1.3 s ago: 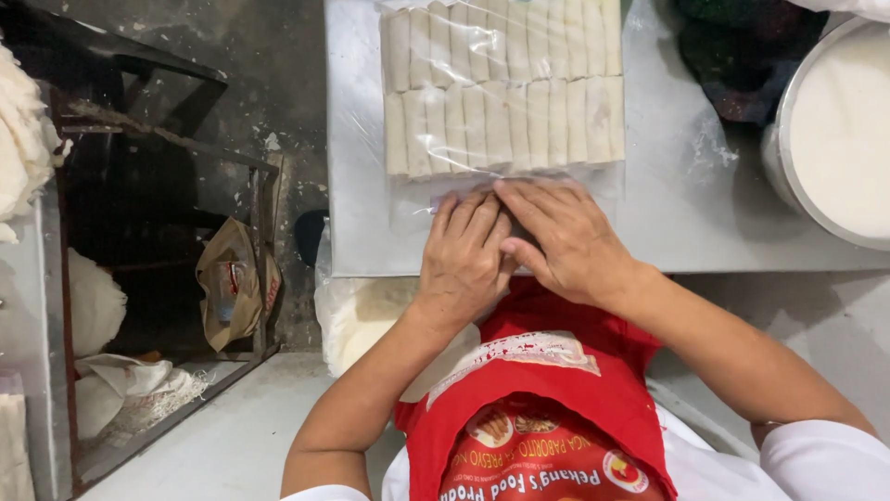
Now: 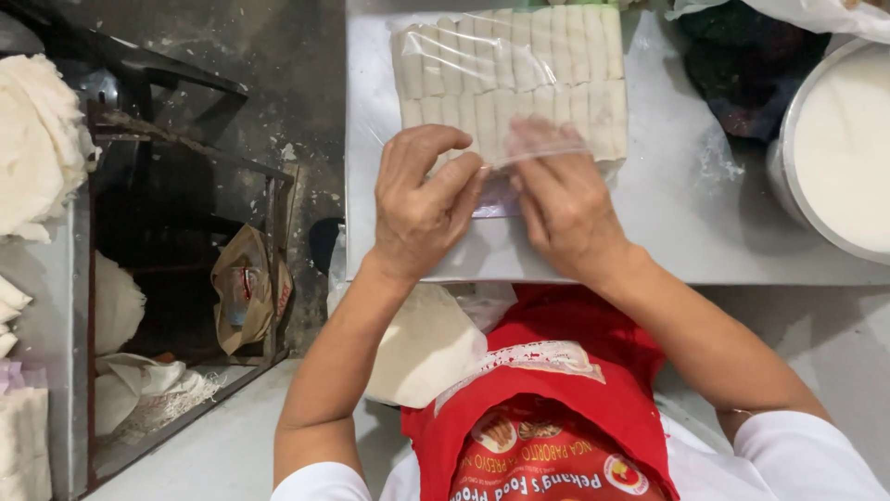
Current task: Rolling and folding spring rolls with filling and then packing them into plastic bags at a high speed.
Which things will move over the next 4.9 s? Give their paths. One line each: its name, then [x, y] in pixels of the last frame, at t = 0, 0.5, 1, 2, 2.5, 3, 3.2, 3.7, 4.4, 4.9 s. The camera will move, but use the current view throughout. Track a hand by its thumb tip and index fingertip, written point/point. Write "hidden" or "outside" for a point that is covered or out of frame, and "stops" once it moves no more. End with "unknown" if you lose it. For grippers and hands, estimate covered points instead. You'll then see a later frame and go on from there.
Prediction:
clear plastic bag of spring rolls with pink label: [509, 97] [505, 102] [510, 96] [513, 99] [523, 16] [477, 13] [499, 96] [501, 120] [495, 115] [504, 121]
left hand: [485, 164]/[477, 168] [494, 145]/[486, 148] [492, 143]/[484, 146] [410, 201]/[414, 163] outside outside [357, 190]/[373, 185] [475, 220]/[479, 207] [504, 219]/[506, 216] [407, 86]/[414, 47]
right hand: [515, 180]/[502, 150] [520, 109]/[519, 104] [535, 132]/[527, 125] [613, 194]/[659, 124] unknown

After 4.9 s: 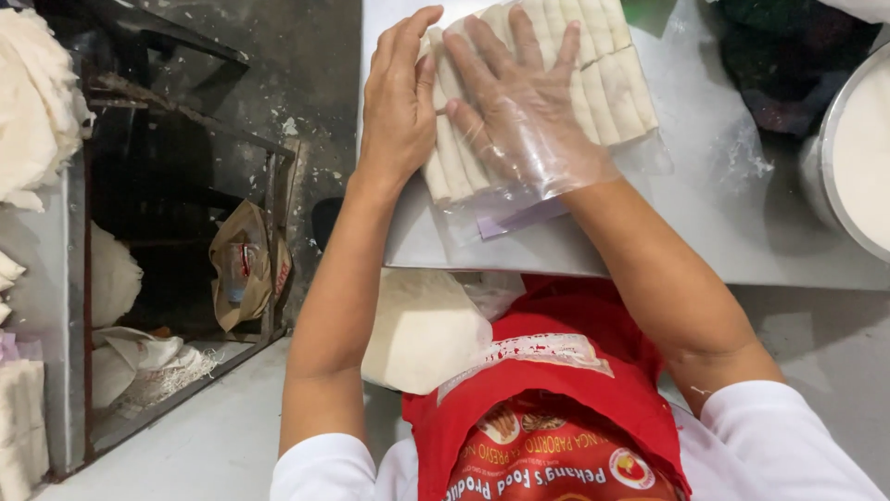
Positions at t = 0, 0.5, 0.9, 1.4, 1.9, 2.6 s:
left hand: [426, 58]/[436, 14] [424, 58]/[442, 32] [465, 40]/outside [495, 9]/[488, 21] [498, 10]/outside [499, 11]/[493, 11]
right hand: [448, 104]/[453, 31] [445, 106]/[458, 22] [454, 116]/[459, 23] [458, 108]/[475, 10] [463, 108]/outside [476, 113]/[505, 1]

